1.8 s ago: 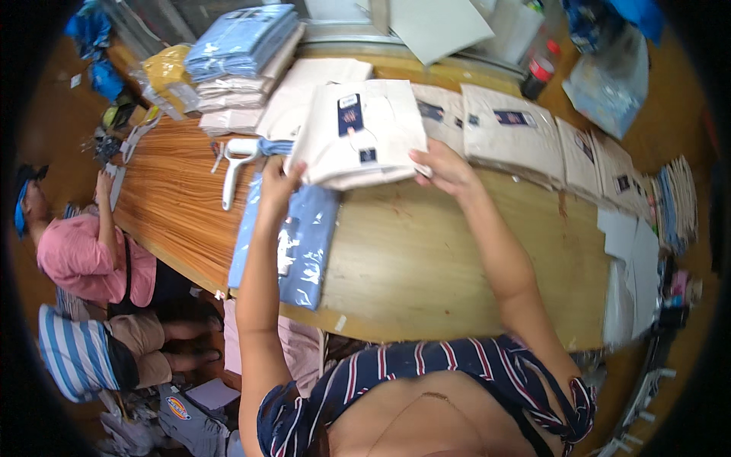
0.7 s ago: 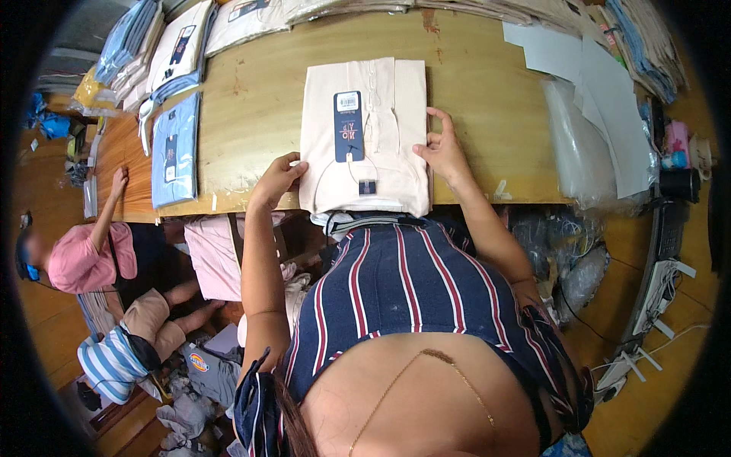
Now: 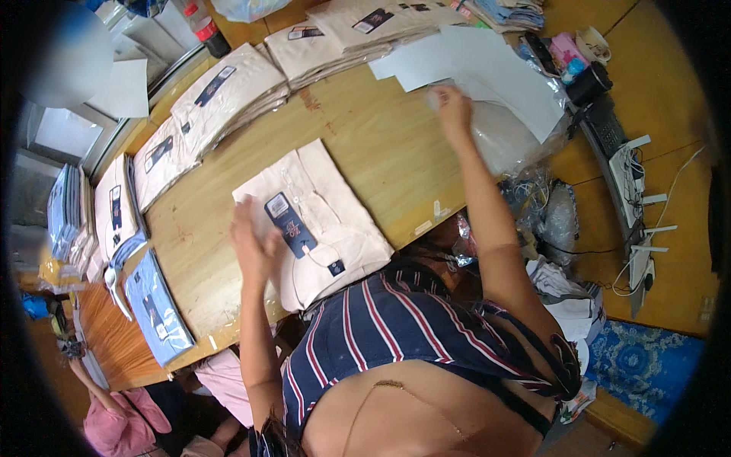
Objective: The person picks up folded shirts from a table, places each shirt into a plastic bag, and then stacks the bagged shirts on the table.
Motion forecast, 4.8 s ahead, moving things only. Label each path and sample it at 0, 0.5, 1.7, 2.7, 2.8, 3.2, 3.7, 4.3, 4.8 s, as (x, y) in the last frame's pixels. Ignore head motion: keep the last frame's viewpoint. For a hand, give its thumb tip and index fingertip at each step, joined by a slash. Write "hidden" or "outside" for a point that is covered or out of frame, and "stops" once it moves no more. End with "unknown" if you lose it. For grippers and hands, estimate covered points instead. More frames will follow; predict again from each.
clear plastic bag: (491, 131) (485, 113) (154, 128) (237, 117) (247, 119) (256, 137) (264, 138) (263, 136) (259, 135)
left hand: (274, 228)/(254, 203) (298, 231)/(288, 205) (75, 151)/(74, 142) (220, 183)/(215, 178) (231, 185)/(228, 181) (234, 195)/(233, 193) stops
right hand: (435, 95)/(434, 91) (508, 80)/(511, 81) (213, 17)/(195, 24) (308, 121)/(303, 122) (315, 127)/(311, 128) (469, 239)/(464, 235) (476, 281)/(473, 276) (478, 288)/(475, 284) (477, 251)/(476, 247)

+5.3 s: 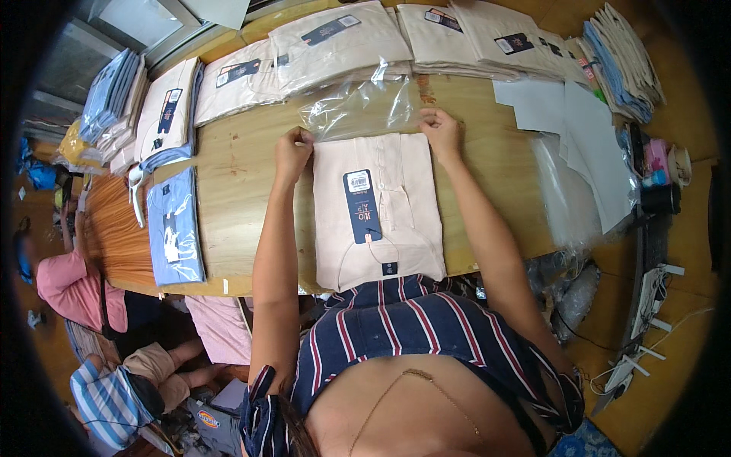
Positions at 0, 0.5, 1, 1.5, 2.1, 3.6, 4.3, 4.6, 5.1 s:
folded cream shirt with navy tag: (378, 208) (378, 208) (378, 208) (378, 208) (378, 208) (456, 149) (437, 167) stops
clear plastic bag: (360, 97) (367, 101) (363, 103) (365, 104) (362, 153) (464, 158) (438, 173) stops
left hand: (307, 145)/(310, 141) (309, 145)/(311, 141) (310, 153)/(309, 153) (310, 150)/(312, 147) (311, 233)/(311, 232) (373, 116)/(371, 93) (470, 258)/(488, 243) stops
right hand: (417, 123)/(421, 111) (428, 128)/(426, 130) (430, 136)/(429, 131) (432, 133)/(432, 133) (436, 215)/(437, 213) (541, 172)/(550, 151) (489, 264)/(490, 255) (486, 279)/(487, 277) (467, 267)/(472, 259)

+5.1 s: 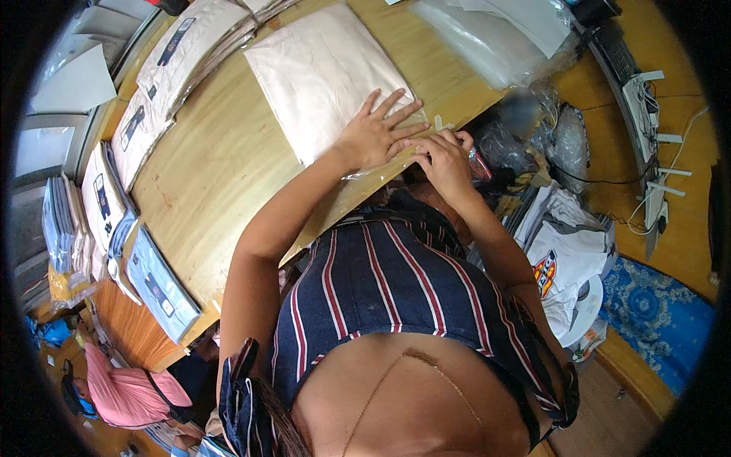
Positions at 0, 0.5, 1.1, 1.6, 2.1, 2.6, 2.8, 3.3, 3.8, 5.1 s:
left hand: (412, 143)/(426, 123) (402, 139)/(421, 119) (391, 146)/(405, 124) (396, 148)/(408, 124) (398, 148)/(412, 124) unknown
right hand: (415, 160)/(415, 149) (413, 176)/(414, 162) (407, 178)/(401, 172) (391, 195)/(392, 171) (389, 205)/(388, 202) (358, 204)/(355, 195) (365, 216)/(360, 209) (430, 168)/(410, 150) (429, 131)/(425, 125) (402, 68)/(398, 53)

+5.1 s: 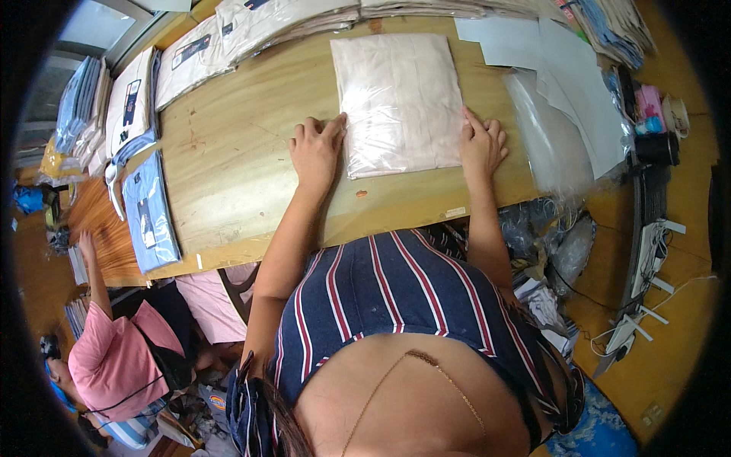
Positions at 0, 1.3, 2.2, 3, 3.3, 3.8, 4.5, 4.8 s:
folded cream shirt with navy tag: (400, 103) (405, 124) (402, 155) (429, 119) (583, 11) outside outside outside
clear plastic bag: (400, 103) (405, 124) (402, 155) (429, 119) (583, 11) outside outside outside
left hand: (338, 133)/(339, 119) (294, 84)/(284, 76) (406, 135)/(398, 105) (439, 85)/(440, 43) (531, 55)/(495, 18) (282, 77)/(239, 51) (114, 159)/(115, 159) (129, 141)/(124, 148)
right hand: (468, 127)/(472, 111) (499, 73)/(511, 59) unknown

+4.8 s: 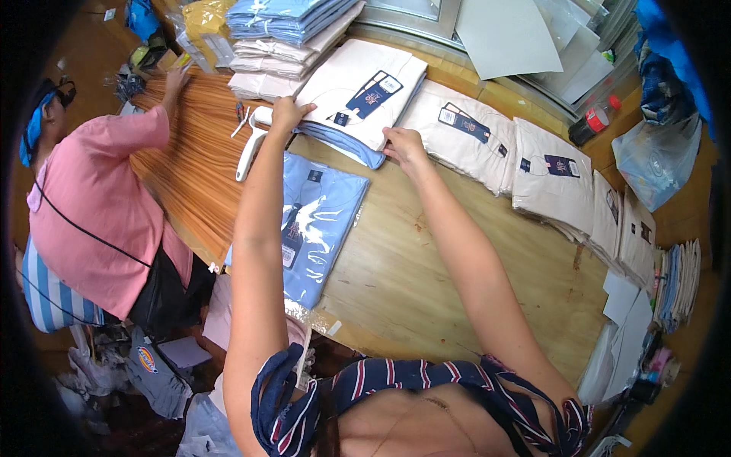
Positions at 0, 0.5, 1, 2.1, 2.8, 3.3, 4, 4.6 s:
folded cream shirt with navy tag: (361, 91) (360, 86) (431, 217) (494, 289) stops
clear plastic bag: hidden hidden hidden (588, 343) (622, 355) (618, 299) (586, 221) (577, 200)
left hand: (314, 107)/(295, 102) (313, 87)/(295, 80) (356, 254)/(351, 251) (543, 365)/(553, 351) (630, 349)/(639, 333) (646, 251)/(650, 232) (614, 112)/(663, 103) (615, 106)/(617, 99)
right hand: (385, 128)/(381, 132) (384, 109)/(381, 109) (461, 269)/(455, 255) (599, 345)/(599, 347) (644, 338)/(642, 333) (654, 299)/(655, 293) (669, 207)/(668, 200) (603, 203)/(630, 190)

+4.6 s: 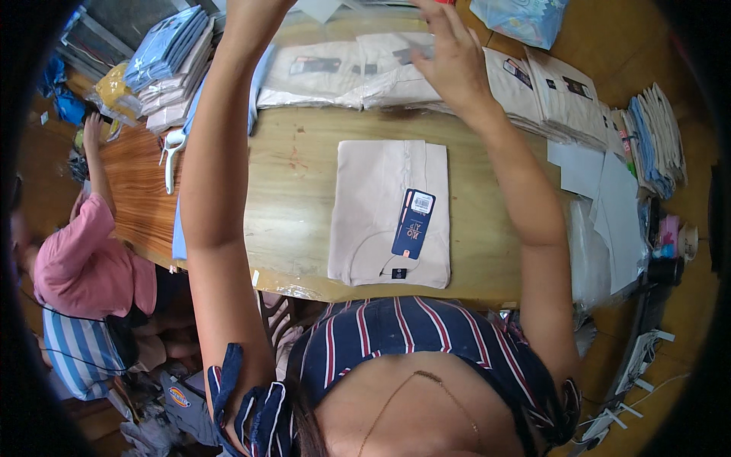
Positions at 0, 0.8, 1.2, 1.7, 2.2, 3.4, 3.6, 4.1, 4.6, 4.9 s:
folded cream shirt with navy tag: (391, 213) (391, 213) (391, 213) (392, 215) (391, 214) (389, 225) (389, 225) (389, 225) (361, 199) (393, 243)
clear plastic bag: (348, 51) (368, 85) (391, 78) (394, 119) (389, 106) (396, 117) (393, 137) (384, 229) (364, 201) (399, 245)
left hand: outside outside (328, 110)/(325, 107) (339, 162)/(337, 130) (359, 142)/(327, 121) (339, 158)/(339, 155) (334, 182)/(334, 180) (330, 312)/(330, 310) (378, 291)/(378, 296) (426, 307)/(437, 300)
right hand: (420, 41)/outside (477, 3)/outside (467, 106)/(469, 101) (446, 115)/(457, 122) (448, 91)/(456, 104) (450, 157)/(454, 155) (450, 181)/(452, 176) (454, 305)/(454, 300) (461, 246)/(462, 239) (453, 265)/(443, 250)

